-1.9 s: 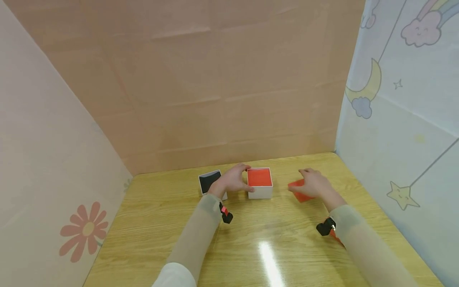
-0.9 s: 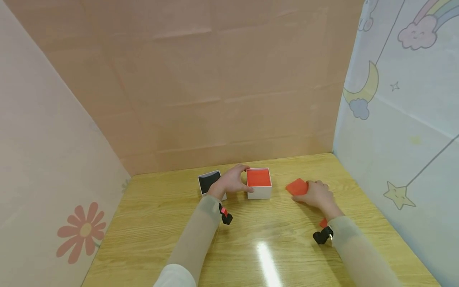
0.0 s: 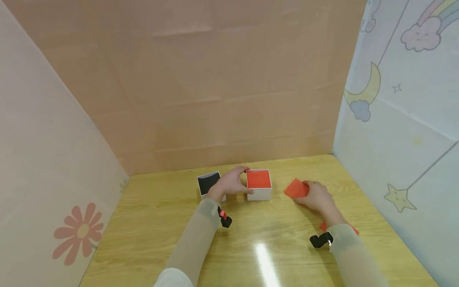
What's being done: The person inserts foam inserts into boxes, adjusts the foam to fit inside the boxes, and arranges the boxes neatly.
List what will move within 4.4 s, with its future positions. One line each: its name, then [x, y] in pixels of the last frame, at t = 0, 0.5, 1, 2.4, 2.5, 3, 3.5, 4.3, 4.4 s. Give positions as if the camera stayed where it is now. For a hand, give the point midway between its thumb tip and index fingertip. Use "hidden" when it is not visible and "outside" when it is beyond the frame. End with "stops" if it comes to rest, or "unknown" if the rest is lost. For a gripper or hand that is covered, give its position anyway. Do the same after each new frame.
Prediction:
red foam insert: [297, 190] [295, 186] [282, 174] [257, 178] stops
right hand: [304, 193] [302, 188] [290, 177] [262, 176] [261, 177] [260, 177] [263, 178] [266, 178] [267, 178]

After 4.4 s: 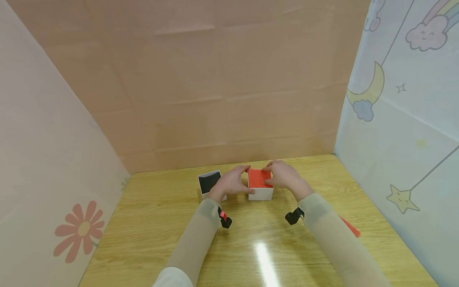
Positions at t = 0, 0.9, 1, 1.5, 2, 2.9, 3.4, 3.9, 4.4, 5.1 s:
red foam insert: [349, 227] [349, 227] [349, 227] [349, 227] [349, 227] [349, 227] [349, 227] [349, 227] [341, 227] [338, 222]
right hand: [268, 178] [270, 179] [270, 179] [258, 177] [256, 179] [274, 177] [307, 194] [335, 217] [341, 228] [340, 224]

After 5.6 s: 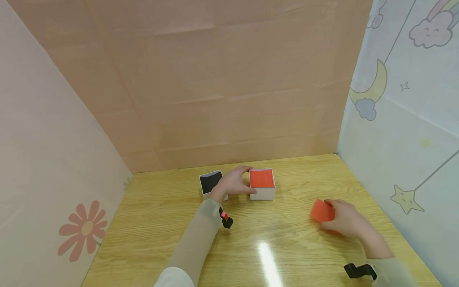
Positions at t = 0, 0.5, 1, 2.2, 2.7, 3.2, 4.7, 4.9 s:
red foam insert: [324, 213] [304, 199] [287, 188] [264, 168] [264, 169] [261, 172] [260, 177] [261, 177]
right hand: [328, 215] [307, 201] [293, 190] [270, 172] [267, 171] [265, 173] [262, 179] [264, 178]

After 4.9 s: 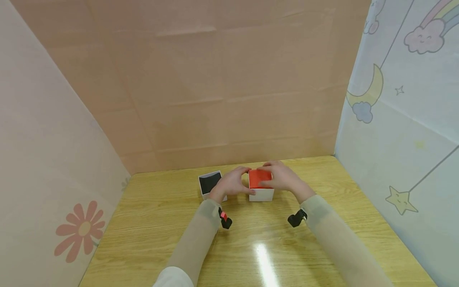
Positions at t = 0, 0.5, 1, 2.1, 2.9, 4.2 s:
left hand: [258, 182] [258, 182] [258, 182] [258, 182] [257, 182] [208, 185]

